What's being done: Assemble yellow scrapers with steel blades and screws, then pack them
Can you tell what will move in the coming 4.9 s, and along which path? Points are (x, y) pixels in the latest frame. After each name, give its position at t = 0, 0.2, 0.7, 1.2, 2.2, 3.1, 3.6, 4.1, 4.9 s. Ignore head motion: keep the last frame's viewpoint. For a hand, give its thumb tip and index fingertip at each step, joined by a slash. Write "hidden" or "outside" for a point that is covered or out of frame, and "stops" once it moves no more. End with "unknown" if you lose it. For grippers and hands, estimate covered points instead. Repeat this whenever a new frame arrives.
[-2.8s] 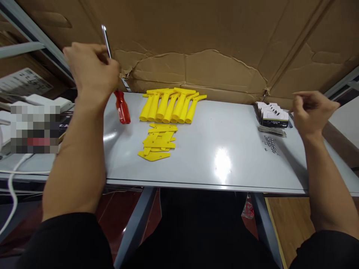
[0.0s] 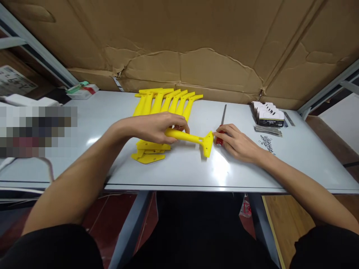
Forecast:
red-handled screwdriver: (221, 130) (228, 123) (250, 126) stops
yellow scraper handle: (191, 138) (202, 146) (208, 149) (214, 152) (201, 125) (198, 140) (201, 147) (191, 160) (195, 158)
steel scraper blade: hidden hidden hidden hidden hidden (260, 117) (225, 131) (227, 131) (220, 141)
left hand: (184, 142)/(193, 134) (196, 151)/(202, 143) (205, 155)/(207, 146) (209, 154)/(214, 148) (204, 131)/(203, 120) (212, 142)/(207, 131) (215, 149)/(212, 129) (214, 144)/(213, 120) (214, 141)/(212, 122)
right hand: (225, 141)/(213, 136) (231, 137)/(223, 140) (267, 122)/(264, 122) (262, 128)/(259, 124) (261, 125)/(257, 122) (267, 111)/(275, 101) (237, 132)/(240, 129) (239, 133)/(241, 129) (230, 147)/(227, 141)

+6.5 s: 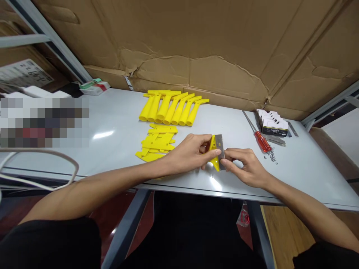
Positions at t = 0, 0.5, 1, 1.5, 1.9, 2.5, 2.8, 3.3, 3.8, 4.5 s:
yellow scraper handle: (210, 158) (154, 112) (164, 123) (161, 125) (178, 147) (186, 157) (186, 158) (187, 157) (180, 146) (183, 150)
steel scraper blade: (220, 151) (173, 80) (185, 97) (185, 96) (207, 130) (214, 146) (213, 145) (216, 150) (215, 158) (229, 134)
yellow scraper cover plate: hidden (160, 148) (162, 150) (181, 138) (232, 126) (227, 140) (228, 137) (229, 153) stops
left hand: (222, 151)/(215, 154) (179, 79)/(175, 93) (189, 97)/(184, 103) (191, 95)/(185, 104) (212, 129)/(203, 138) (220, 144)/(211, 152) (220, 144)/(209, 152) (218, 137)/(209, 153) (212, 135)/(203, 140) (211, 135)/(206, 140)
right hand: (222, 161)/(228, 171) (208, 155)/(199, 153) (173, 151)/(172, 154) (188, 138)/(185, 140) (236, 118)/(237, 120) (226, 138)/(222, 124) (227, 136)/(225, 129) (223, 142)/(227, 127) (213, 162)/(215, 152) (224, 140)/(230, 140)

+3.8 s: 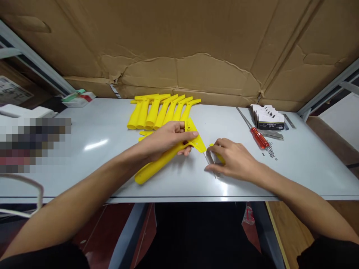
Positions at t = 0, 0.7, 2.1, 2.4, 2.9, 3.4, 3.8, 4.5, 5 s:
yellow scraper handle: (171, 155) (174, 158) (179, 165) (183, 165) (178, 170) (177, 173) (178, 173) stops
steel scraper blade: (211, 161) (222, 136) (217, 134) (206, 135) (204, 141) (204, 142) (204, 142) (205, 142) (205, 145)
left hand: (204, 139)/(194, 145) (203, 138)/(198, 144) (208, 150)/(207, 150) (209, 146)/(209, 146) (214, 146)/(208, 150) stops
right hand: (209, 165)/(210, 155) (217, 143)/(223, 142) (220, 145)/(210, 135) (215, 142)/(205, 135) (208, 151)/(205, 147) (210, 154)/(205, 147) (210, 154)/(203, 145) (223, 157)/(210, 141) (219, 160)/(213, 148)

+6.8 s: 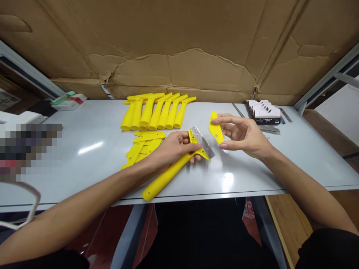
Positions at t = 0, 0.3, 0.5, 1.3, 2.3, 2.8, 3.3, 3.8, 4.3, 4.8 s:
yellow scraper handle: (177, 167) (176, 169) (176, 169) (177, 168) (178, 168) (174, 154) (172, 152) (177, 159) (197, 161) (199, 163)
steel scraper blade: (203, 142) (205, 146) (206, 147) (212, 149) (208, 136) (206, 126) (203, 125) (210, 134) (222, 155) (224, 158)
yellow scraper cover plate: (216, 129) (215, 134) (214, 137) (204, 147) (202, 142) (200, 129) (198, 127) (204, 137) (216, 156) (217, 159)
left hand: (209, 146)/(206, 147) (210, 150)/(207, 151) (208, 150)/(206, 152) (205, 153)/(207, 149) (212, 154)/(208, 146) (197, 136)/(193, 147) (196, 133)/(192, 145) (206, 144)/(197, 153) (215, 161)/(209, 170) (216, 165)/(211, 171)
right hand: (220, 151)/(213, 123) (222, 157)/(211, 128) (220, 161)/(210, 131) (212, 170)/(198, 145) (207, 153)/(202, 136) (262, 111)/(252, 106) unknown

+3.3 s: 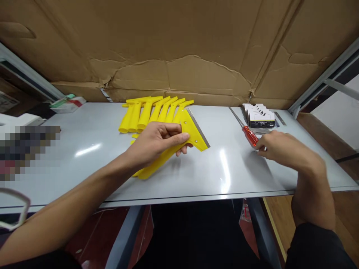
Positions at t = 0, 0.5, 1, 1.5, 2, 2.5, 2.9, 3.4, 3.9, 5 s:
yellow scraper handle: (168, 154) (172, 161) (193, 163) (194, 165) (193, 166) (193, 164) (191, 162) (190, 161) (193, 154) (181, 177)
steel scraper blade: (199, 129) (205, 137) (217, 157) (218, 160) (218, 160) (218, 159) (215, 157) (213, 155) (210, 150) hidden
yellow scraper cover plate: (193, 131) (199, 140) (210, 158) (212, 161) (212, 161) (212, 160) (209, 158) (207, 155) (203, 150) (206, 165)
left hand: (192, 136)/(187, 147) (200, 147)/(192, 156) (209, 163)/(204, 172) (210, 167)/(206, 173) (209, 166)/(205, 173) (209, 165)/(200, 171) (207, 163)/(202, 162) (205, 161)/(202, 151) (204, 157)/(198, 147) (208, 166)/(206, 157)

